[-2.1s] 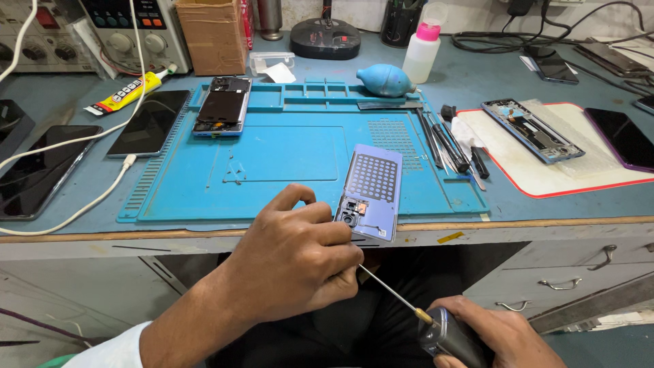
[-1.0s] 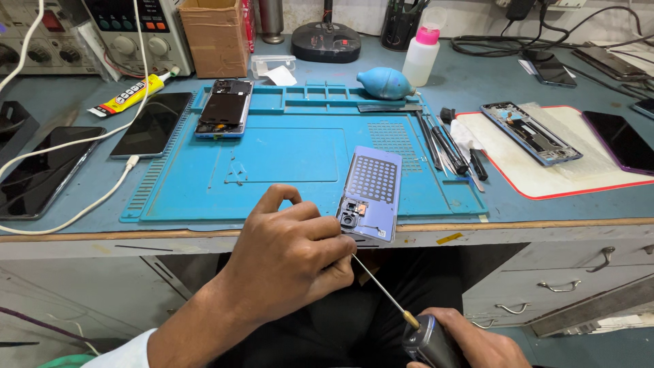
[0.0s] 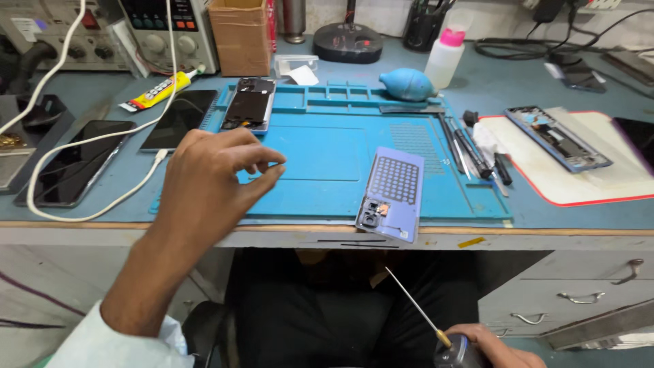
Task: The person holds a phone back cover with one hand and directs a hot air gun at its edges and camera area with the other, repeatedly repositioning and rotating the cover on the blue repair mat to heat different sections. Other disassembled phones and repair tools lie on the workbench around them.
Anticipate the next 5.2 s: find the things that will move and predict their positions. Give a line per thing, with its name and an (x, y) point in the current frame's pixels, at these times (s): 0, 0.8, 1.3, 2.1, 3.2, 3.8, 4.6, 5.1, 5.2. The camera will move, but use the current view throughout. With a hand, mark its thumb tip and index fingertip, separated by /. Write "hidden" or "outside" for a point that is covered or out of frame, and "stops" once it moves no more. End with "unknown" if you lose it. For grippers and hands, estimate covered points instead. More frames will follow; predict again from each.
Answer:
lavender phone back cover: (392, 194) (392, 194) (392, 194) (392, 194) (392, 194) (392, 194) (401, 150) stops
dark handheld tool with thin metal rod: (459, 355) (437, 309) (447, 306) (455, 299) (451, 290) (450, 284) (474, 234) (479, 234) (481, 232)
left hand: (276, 175)/(274, 169) (345, 183)/(346, 174) (394, 187)/(395, 186) (410, 185)/(410, 178) (308, 148)/(304, 137) (407, 159)/(382, 103) (404, 145)/(408, 108) (407, 143)/(412, 101) (403, 145)/(408, 106)
right hand: (464, 349)/(453, 332) (424, 321)/(430, 290) (431, 315)/(437, 286) (437, 308)/(445, 280) (438, 300)/(443, 273) (436, 294)/(442, 270) (457, 240)/(471, 227) (463, 242)/(476, 221) (462, 239)/(479, 221)

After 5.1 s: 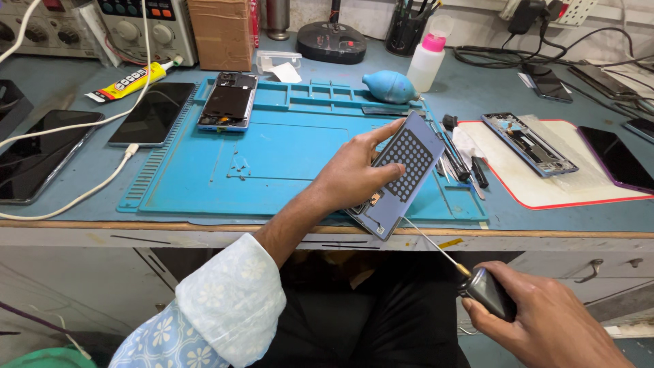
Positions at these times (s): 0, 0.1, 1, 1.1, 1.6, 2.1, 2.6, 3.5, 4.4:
dark handheld tool with thin metal rod: (489, 293) (492, 291) (486, 290) (486, 291) (484, 293) (494, 282) (502, 266) (502, 256) (499, 257)
left hand: (401, 170)/(408, 115) (395, 172)/(403, 120) (392, 175)/(394, 123) stops
right hand: (470, 305)/(483, 273) (468, 301)/(487, 273) (470, 309)/(489, 280) (469, 310)/(487, 278) (466, 310)/(483, 282) (481, 301)/(493, 277) (483, 286)/(484, 253) (490, 282)/(483, 246) (487, 283)/(491, 255)

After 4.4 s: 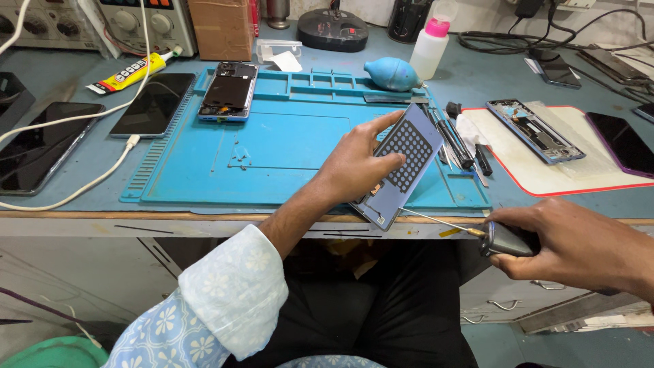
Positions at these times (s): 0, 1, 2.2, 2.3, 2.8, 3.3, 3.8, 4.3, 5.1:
lavender phone back cover: (398, 167) (357, 154) (351, 152) (350, 152) (349, 150) (347, 147) (348, 148) (351, 148) (356, 151)
dark handheld tool with thin metal rod: (508, 240) (444, 289) (445, 286) (444, 286) (443, 286) (438, 283) (437, 282) (443, 273) (444, 270)
left hand: (399, 160)/(401, 109) (351, 117)/(350, 112) (340, 116)/(343, 103) (337, 116)/(338, 102) (334, 113)/(338, 103) (332, 110)/(336, 102) (330, 109)/(338, 102) (334, 108)/(345, 102) (337, 107)/(355, 105)
right hand: (497, 266)/(499, 239) (429, 298)/(436, 282) (432, 298)/(439, 282) (428, 296)/(436, 277) (428, 297)/(437, 276) (424, 296)/(432, 275) (423, 294)/(429, 276) (423, 285)/(432, 265) (426, 284)/(433, 262)

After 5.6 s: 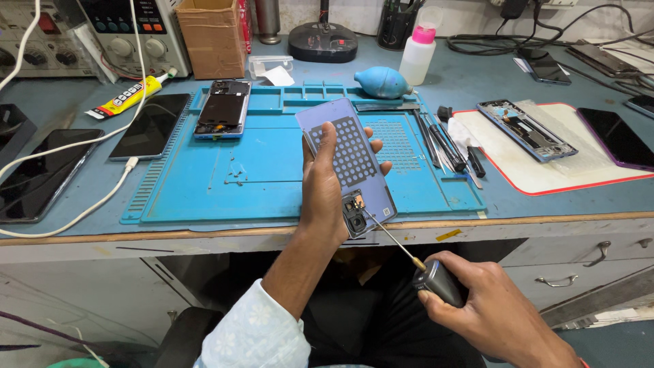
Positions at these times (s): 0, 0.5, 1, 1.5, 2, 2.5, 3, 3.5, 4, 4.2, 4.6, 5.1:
left hand: (325, 126)/(342, 123) (325, 125)/(342, 121) (325, 124)/(341, 120) (324, 123)/(338, 119) (324, 124)/(338, 122) (324, 123)/(338, 120) (323, 123)/(336, 119) (324, 123)/(335, 119) (323, 124)/(331, 119) (318, 124)/(322, 119) stops
right hand: (424, 297)/(428, 275) (421, 299)/(425, 274) (433, 306)/(435, 281) (428, 306)/(432, 285) (426, 306)/(428, 284) (431, 306)/(434, 282) (428, 302)/(434, 281) (421, 298)/(435, 285) (423, 294)/(434, 280) (430, 291)/(443, 276) (430, 295)/(442, 283) (432, 297)/(441, 285)

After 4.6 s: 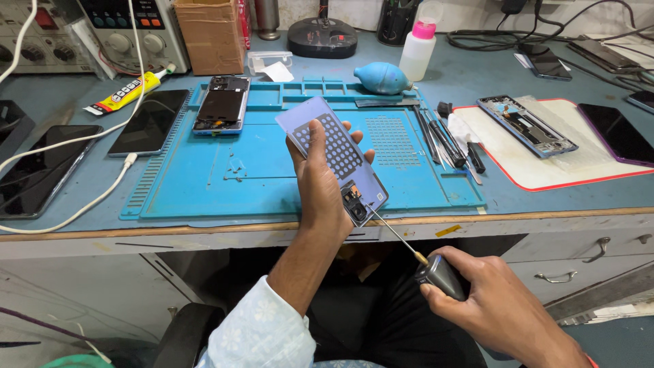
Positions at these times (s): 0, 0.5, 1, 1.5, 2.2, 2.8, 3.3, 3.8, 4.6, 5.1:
lavender phone back cover: (333, 160) (332, 160) (332, 159) (331, 160) (331, 160) (288, 89) (225, 89) (215, 103) (342, 174) (361, 183)
dark handheld tool with thin metal rod: (441, 278) (441, 280) (442, 279) (439, 276) (443, 269) (407, 226) (342, 223) (327, 229) (438, 246) (452, 273)
left hand: (313, 122)/(319, 117) (313, 122)/(319, 118) (313, 123)/(316, 118) (310, 124)/(313, 119) (307, 124)/(313, 117) (267, 78)/(274, 27) (165, 84)/(219, 46) (157, 100)/(208, 57) (353, 157)/(333, 109) (375, 171)/(375, 135)
right hand: (425, 291)/(437, 279) (427, 293)/(436, 281) (427, 292)/(436, 278) (424, 290)/(433, 276) (424, 282)/(437, 267) (381, 234)/(402, 224) (321, 227)/(331, 211) (300, 234)/(320, 215) (422, 252)/(426, 243) (433, 287)/(442, 264)

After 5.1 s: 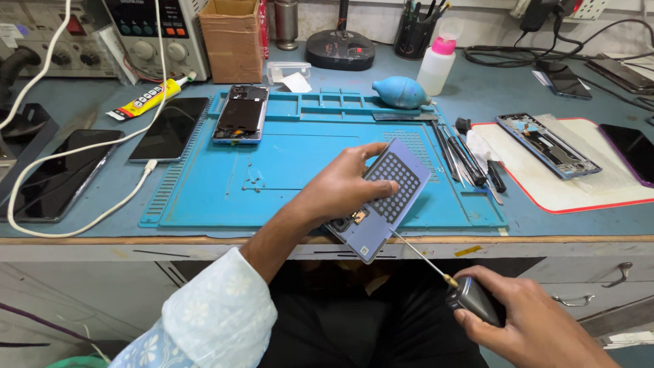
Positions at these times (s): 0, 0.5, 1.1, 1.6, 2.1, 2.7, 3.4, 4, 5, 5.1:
lavender phone back cover: (380, 200) (389, 197) (391, 197) (392, 197) (413, 195) (421, 200) (421, 201) (421, 200) (402, 199) (403, 199)
dark handheld tool with thin metal rod: (474, 301) (482, 304) (492, 304) (494, 298) (512, 266) (514, 264) (525, 273) (512, 290) (516, 295) (516, 296)
left hand: (397, 189)/(397, 150) (404, 187)/(402, 145) (405, 185)/(403, 146) (405, 185)/(403, 146) (429, 197)/(451, 151) (436, 204)/(463, 159) (439, 205)/(463, 158) (440, 203)/(463, 156) (416, 186)/(412, 140) (415, 186)/(411, 141)
right hand: (455, 315)/(463, 289) (460, 322)/(471, 292) (472, 323)/(481, 293) (477, 319)/(485, 285) (507, 296)/(497, 250) (506, 298)/(489, 240) (514, 299)/(503, 246) (498, 314)/(483, 253) (500, 316)/(502, 274) (506, 319)/(502, 274)

